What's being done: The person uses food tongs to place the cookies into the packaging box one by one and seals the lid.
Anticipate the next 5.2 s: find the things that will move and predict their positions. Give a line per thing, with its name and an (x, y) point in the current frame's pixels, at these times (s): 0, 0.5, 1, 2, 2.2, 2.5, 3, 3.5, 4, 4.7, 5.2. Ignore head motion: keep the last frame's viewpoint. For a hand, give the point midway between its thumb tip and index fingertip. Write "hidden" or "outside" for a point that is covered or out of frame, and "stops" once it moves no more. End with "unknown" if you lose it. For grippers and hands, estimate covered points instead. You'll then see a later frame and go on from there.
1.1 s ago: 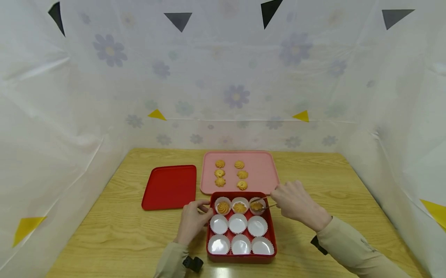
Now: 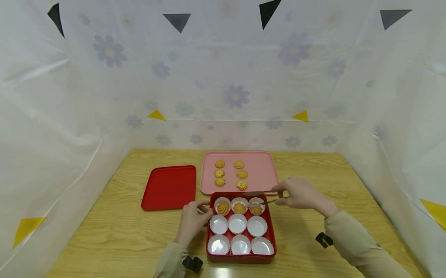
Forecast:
metal food tongs: (265, 198) (264, 183) (260, 182) (255, 183) (255, 183) (255, 183) (255, 184) (255, 183) (256, 180) (258, 181) (253, 191)
yellow swirl cookie: (242, 185) (242, 185) (242, 185) (242, 185) (242, 185) (242, 184) (242, 184) (242, 183) (242, 177) (241, 176) (236, 186)
right hand: (276, 200) (271, 187) (268, 189) (262, 188) (262, 188) (261, 189) (261, 189) (261, 188) (263, 185) (264, 187) (261, 199)

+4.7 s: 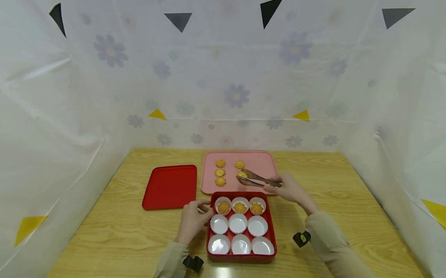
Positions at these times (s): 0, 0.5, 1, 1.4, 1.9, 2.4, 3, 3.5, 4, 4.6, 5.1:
metal food tongs: (259, 181) (254, 191) (246, 202) (243, 209) (240, 214) (238, 215) (237, 217) (237, 216) (242, 210) (254, 190) (260, 181)
yellow swirl cookie: (242, 175) (236, 186) (228, 200) (225, 209) (222, 215) (221, 218) (220, 221) (219, 224) stops
right hand: (265, 187) (261, 199) (254, 210) (250, 214) (248, 217) (246, 219) (247, 221) (247, 220) (250, 214) (260, 199) (266, 189)

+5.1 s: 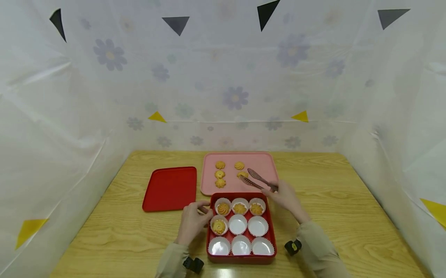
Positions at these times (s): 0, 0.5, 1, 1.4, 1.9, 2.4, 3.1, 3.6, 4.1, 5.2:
metal food tongs: (259, 181) (259, 179) (256, 177) (254, 176) (254, 176) (255, 176) (257, 178) (261, 182) (263, 185) (259, 204)
golden flower-shaped cookie: (242, 175) (242, 175) (242, 175) (242, 175) (243, 174) (243, 174) (244, 173) (246, 176) (245, 179) (237, 207)
right hand: (265, 190) (265, 187) (261, 185) (259, 185) (259, 184) (260, 185) (265, 187) (267, 190) (269, 193) (268, 208)

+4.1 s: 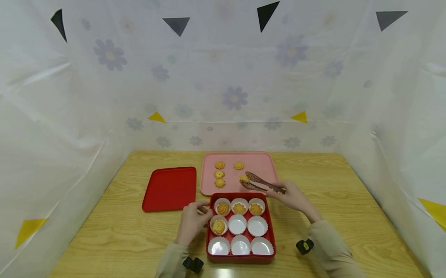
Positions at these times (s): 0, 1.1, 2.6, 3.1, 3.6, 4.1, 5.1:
metal food tongs: (263, 185) (258, 204) (256, 215) (256, 210) (260, 194) (261, 183) (258, 170)
golden flower-shaped cookie: (245, 179) (237, 207) (238, 226) stops
right hand: (269, 193) (267, 208) (265, 217) (265, 213) (266, 200) (267, 190) (266, 178)

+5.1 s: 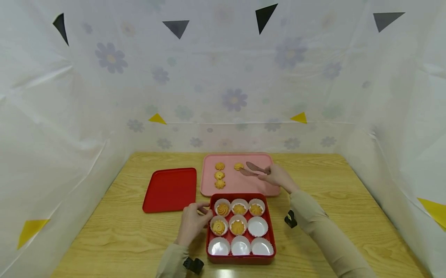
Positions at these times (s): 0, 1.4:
metal food tongs: (257, 171) (247, 166)
right hand: (265, 179) (254, 171)

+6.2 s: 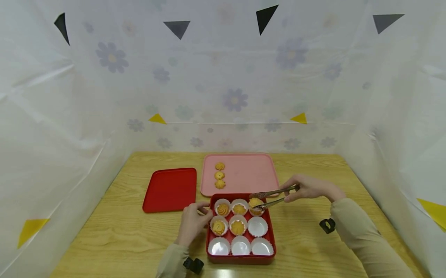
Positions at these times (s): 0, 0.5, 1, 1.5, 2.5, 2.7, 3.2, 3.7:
metal food tongs: (275, 196) (271, 206) (269, 211) (268, 211) (268, 212) (268, 212) (263, 197) (252, 182)
round golden cookie: (255, 203) (255, 216) (256, 222) (256, 224) stops
right hand: (284, 198) (281, 205) (279, 209) (279, 211) (278, 211) (278, 210) (270, 200) (259, 187)

